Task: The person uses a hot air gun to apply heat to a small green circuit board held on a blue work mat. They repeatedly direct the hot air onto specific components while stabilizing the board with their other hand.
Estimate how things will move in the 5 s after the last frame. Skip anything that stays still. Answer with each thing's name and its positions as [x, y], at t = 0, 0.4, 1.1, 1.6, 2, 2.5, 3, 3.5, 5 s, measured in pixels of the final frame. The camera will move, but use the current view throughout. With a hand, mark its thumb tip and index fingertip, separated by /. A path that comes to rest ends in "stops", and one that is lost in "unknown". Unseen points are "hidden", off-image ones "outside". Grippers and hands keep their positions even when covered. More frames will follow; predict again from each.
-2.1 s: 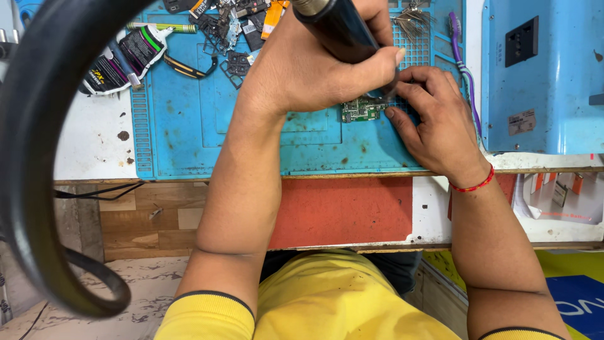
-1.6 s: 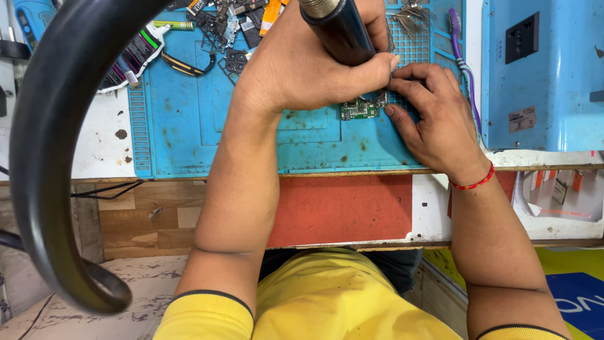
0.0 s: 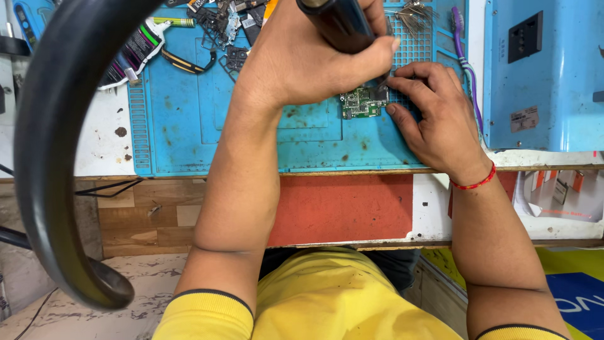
left hand: [394, 51]/[381, 48] [389, 54]/[379, 52] [394, 52]/[383, 48] [396, 55]/[379, 53] [392, 53]/[377, 50] [393, 54]/[377, 49] [393, 56]/[377, 51] [395, 63]/[378, 53] [388, 64]/[373, 59]

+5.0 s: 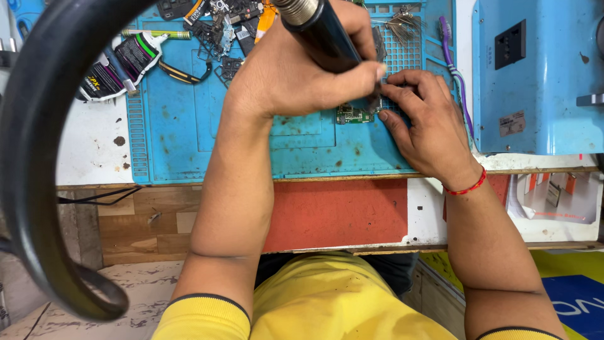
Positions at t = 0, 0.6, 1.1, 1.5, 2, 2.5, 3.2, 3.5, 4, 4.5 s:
left hand: [375, 72]/[361, 67] [380, 63]/[366, 57] [374, 64]/[361, 59] [372, 62]/[351, 54] [372, 64]/[360, 55] [377, 67]/[364, 59] [376, 75]/[362, 67] [380, 74]/[368, 62] stops

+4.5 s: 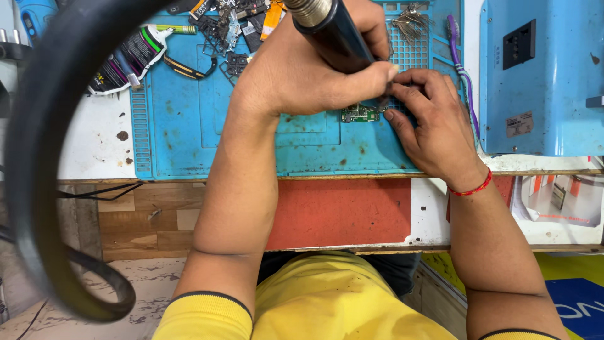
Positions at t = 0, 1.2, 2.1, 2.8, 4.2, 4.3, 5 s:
black hot air gun with hose: [338, 42] [336, 36] [289, 116] [274, 143] [278, 143] stops
left hand: [386, 71]/[374, 62] [385, 69]/[372, 62] [323, 102]/[332, 87] [299, 130]/[303, 114] [305, 128]/[306, 109] [308, 132]/[311, 114] [307, 126]/[308, 108]
right hand: [387, 116]/[390, 92] [388, 116]/[392, 89] [389, 114]/[390, 89] [385, 126]/[385, 102] [378, 120]/[378, 94] stops

